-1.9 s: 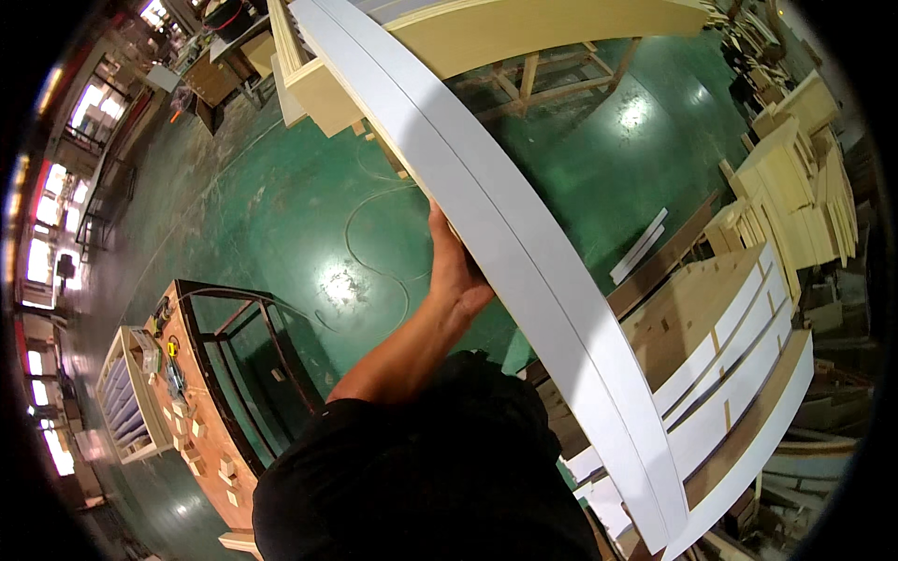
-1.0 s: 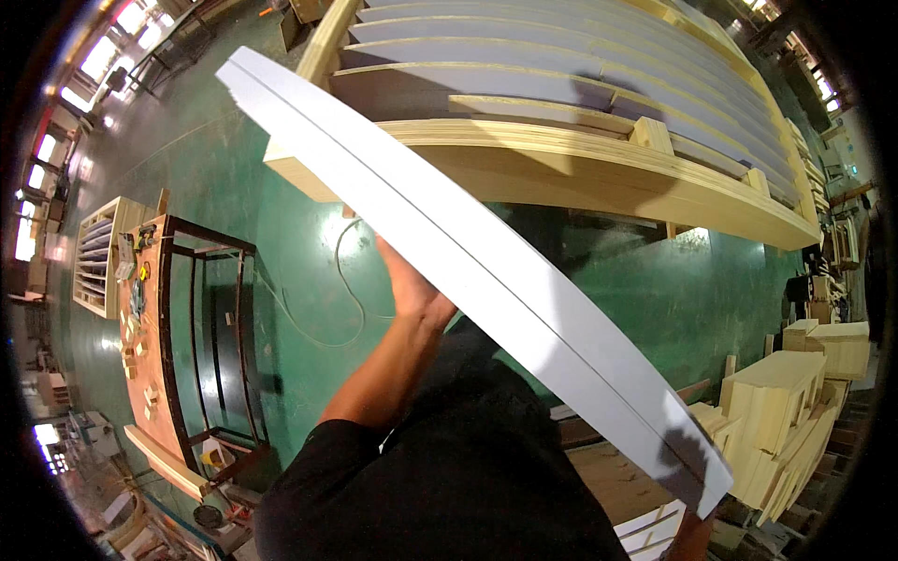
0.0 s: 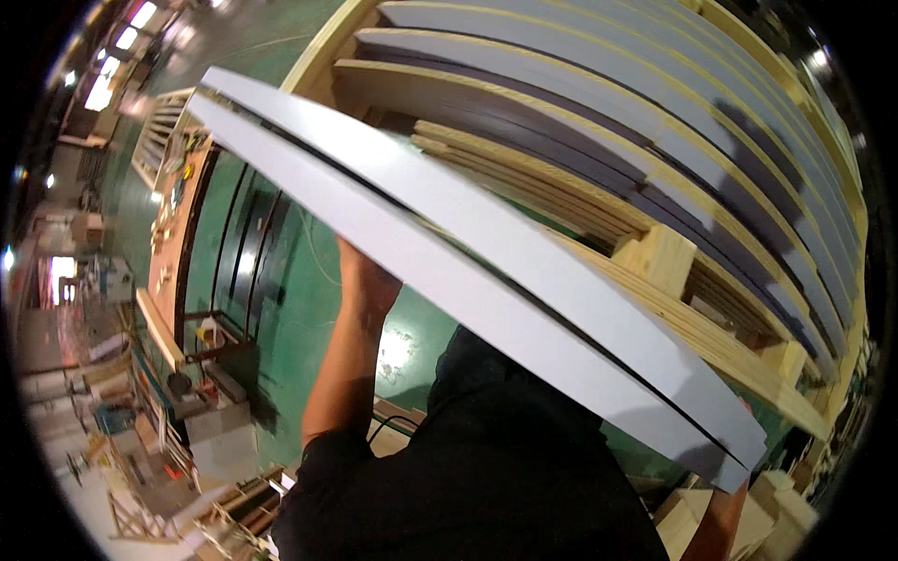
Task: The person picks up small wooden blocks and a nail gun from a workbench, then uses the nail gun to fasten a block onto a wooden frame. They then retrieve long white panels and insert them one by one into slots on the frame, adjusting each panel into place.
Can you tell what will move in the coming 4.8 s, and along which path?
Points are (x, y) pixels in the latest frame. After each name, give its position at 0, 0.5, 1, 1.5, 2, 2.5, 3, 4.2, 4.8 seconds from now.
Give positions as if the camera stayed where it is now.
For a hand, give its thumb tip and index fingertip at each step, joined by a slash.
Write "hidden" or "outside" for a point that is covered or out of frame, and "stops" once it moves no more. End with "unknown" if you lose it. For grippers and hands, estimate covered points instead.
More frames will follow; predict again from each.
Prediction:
stack of long white panels: (477, 266) (473, 214) (482, 225) (477, 207) (490, 199) (485, 203) (477, 205) (493, 218) (596, 216)
left hand: (344, 209)/(376, 201) (352, 207)/(387, 197) (355, 209)/(389, 196) (359, 205)/(399, 196) (367, 205)/(407, 202) (371, 207)/(406, 200) (385, 213)/(405, 203) (391, 232)/(380, 149) (388, 203)/(377, 110)
right hand: (744, 421)/(733, 419) (752, 402)/(742, 400) (752, 400)/(741, 398) (757, 389)/(746, 387) (760, 389)/(748, 388) (758, 389)/(745, 387) (759, 394)/(746, 392) (776, 383)/(761, 379) (787, 326)/(771, 325)

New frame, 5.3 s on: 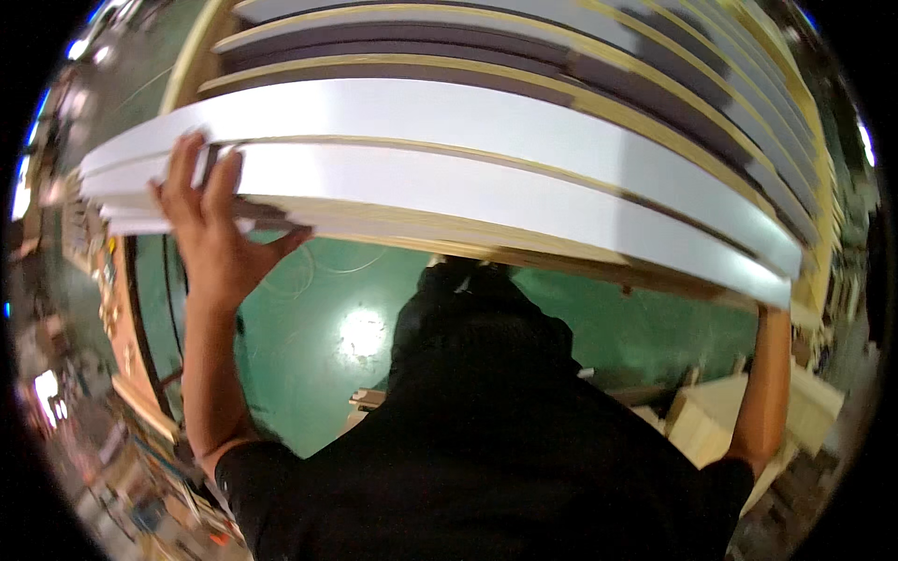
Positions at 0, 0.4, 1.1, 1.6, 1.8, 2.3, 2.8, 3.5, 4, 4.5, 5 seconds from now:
stack of long white panels: (428, 168) (427, 120) (313, 93) (296, 88) (295, 107) (306, 166) (384, 198) (365, 198) (586, 251) stops
long white chipboard panel: hidden hidden hidden hidden hidden hidden hidden (446, 163) outside (602, 172) (543, 203)
left hand: (288, 227)/(237, 146) (316, 232)/(272, 150) (327, 219)/(259, 171) (218, 188)/(164, 194) (216, 214)/(161, 215) (212, 246)/(151, 243) (222, 237)/(197, 156) (166, 180)/(160, 162) unknown
right hand: (747, 232)/(729, 230) (795, 193)/(775, 190) (252, 116)/(285, 128) (213, 140)/(250, 151) (217, 147)/(254, 158) (267, 191)/(237, 103) (377, 242)/(358, 125) (345, 192)/(347, 151) unknown

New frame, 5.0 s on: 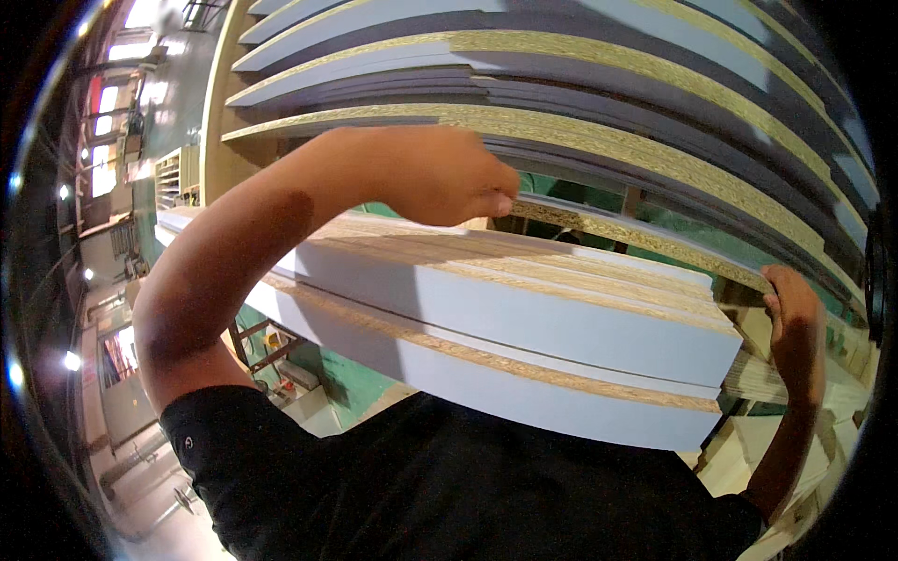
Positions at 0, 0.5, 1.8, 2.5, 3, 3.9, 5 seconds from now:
stack of long white panels: (414, 316) (414, 316) (339, 244) (377, 243) (390, 244) (390, 244) (366, 277)
long white chipboard panel: (526, 208) (498, 193) (607, 202) stops
long white chipboard panel: hidden hidden hidden hidden (438, 134) hidden outside
left hand: (496, 207)/(495, 200) (191, 145)/(202, 121) (299, 300)/(268, 249) (297, 309)/(262, 254) (169, 324)/(105, 269) (567, 46)/(557, 32) (563, 345)/(489, 288)
right hand: (778, 297)/(773, 273) (773, 292)/(770, 265) (786, 261)/(784, 220) (506, 381)/(464, 319) (625, 451)/outside unknown

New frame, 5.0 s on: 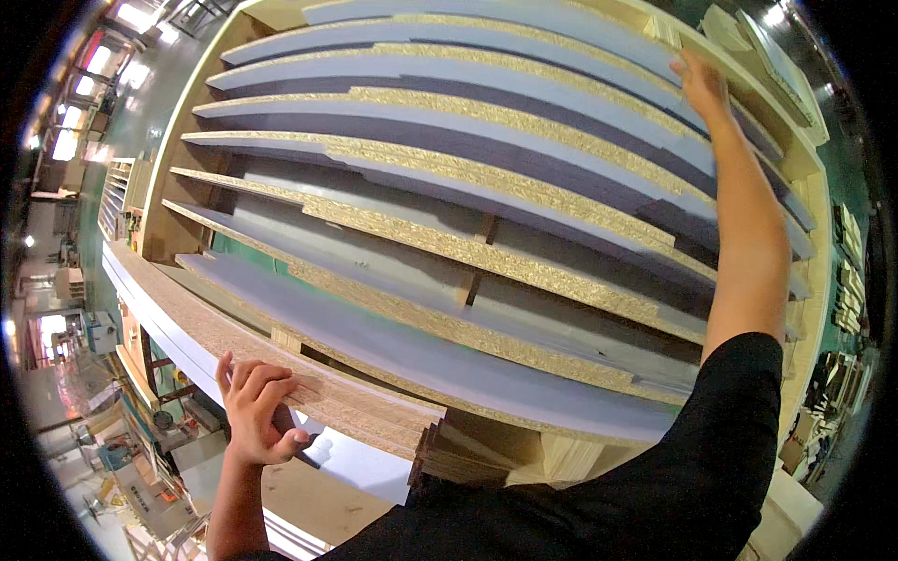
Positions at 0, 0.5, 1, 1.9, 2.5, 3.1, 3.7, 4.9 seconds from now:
stack of long white panels: (239, 358) (249, 378) (248, 384) (218, 330) (260, 346) (225, 341) (189, 321) (229, 339)
long white chipboard panel: (526, 11) (537, 13) (547, 15) (509, 3) stops
small bundle of white chipboard panels: hidden hidden hidden hidden hidden hidden (186, 326) (280, 345)
left hand: (311, 431)/(288, 389) (309, 442)/(283, 395) (317, 441)/(288, 395) (255, 400)/(242, 371) (235, 385)/(236, 369) (235, 382)/(228, 360) (234, 390)/(225, 364) (219, 369)/(213, 350)
right hand: (672, 61)/(681, 51) (676, 53)/(687, 43) (674, 61)/(687, 42) (373, 454)/(336, 421) (352, 452)/(340, 434) (319, 447)/(333, 427) (324, 439)/(336, 431) (681, 484)/(704, 473)

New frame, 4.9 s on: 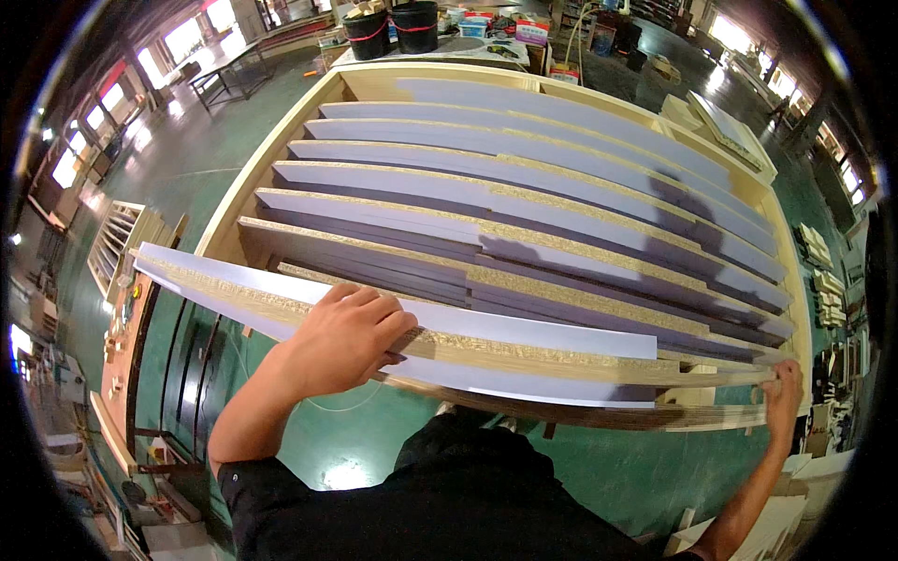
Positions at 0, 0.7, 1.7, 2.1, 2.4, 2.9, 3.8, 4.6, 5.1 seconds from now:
stack of long white panels: (379, 344) (376, 344) (416, 367) stops
small bundle of white chipboard panels: (449, 348) (450, 345) (479, 339) (625, 240) (607, 296) (584, 301) (560, 287) stops
left hand: (392, 359)/(406, 326) (395, 357)/(407, 326) (250, 306)/(262, 281) (423, 216)/(441, 187) (449, 271)/(465, 252) (472, 286)/(483, 265) (430, 278)/(443, 261) (431, 277)/(445, 259) (431, 284)/(444, 265)
right hand: (765, 385)/(775, 365) (584, 404)/(607, 330) (640, 362)/(645, 333) (737, 293)/(735, 264) (696, 329)/(694, 305) (699, 342)/(696, 316) (666, 337)/(665, 311) stops

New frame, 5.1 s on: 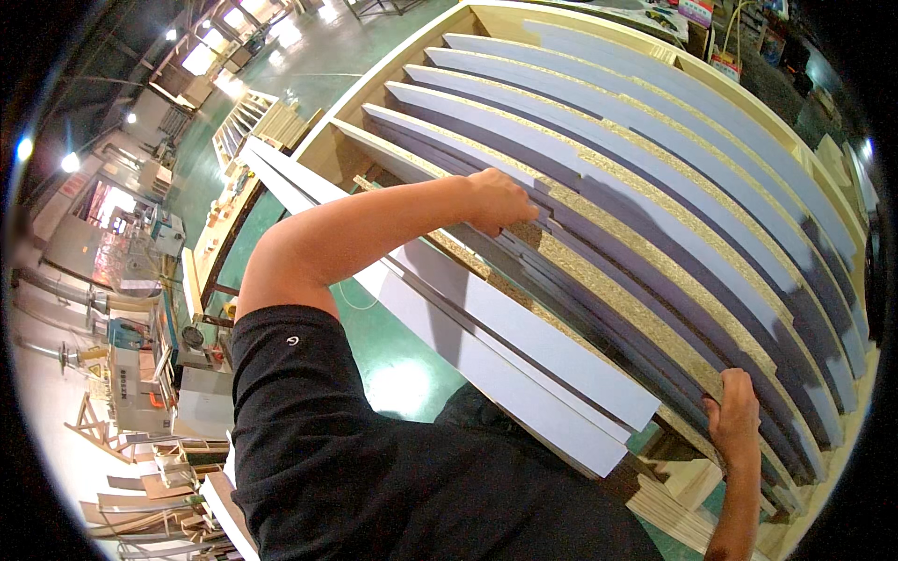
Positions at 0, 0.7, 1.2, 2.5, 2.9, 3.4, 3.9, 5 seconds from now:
stack of long white panels: (435, 302) (435, 302) (435, 302) (435, 302) (435, 302) (435, 302) (435, 302) (403, 258)
small bundle of white chipboard panels: (617, 290) (644, 314) (669, 331) (672, 348) (648, 319) (652, 318) (661, 317) (561, 258)
left hand: (495, 230)/(517, 216) (460, 203)/(481, 184) (463, 202)/(481, 186) (514, 244)/(533, 223) (528, 249)/(543, 231) (531, 245)/(547, 233) (541, 251)/(557, 235) (337, 260)/(366, 234)
right hand: (708, 405)/(723, 378) (691, 380)/(710, 367) (755, 437)/(771, 429) (770, 475)/(797, 431) (728, 425)/(746, 387) (732, 421)/(747, 389) (737, 424)/(750, 386) (508, 409)/(534, 339)

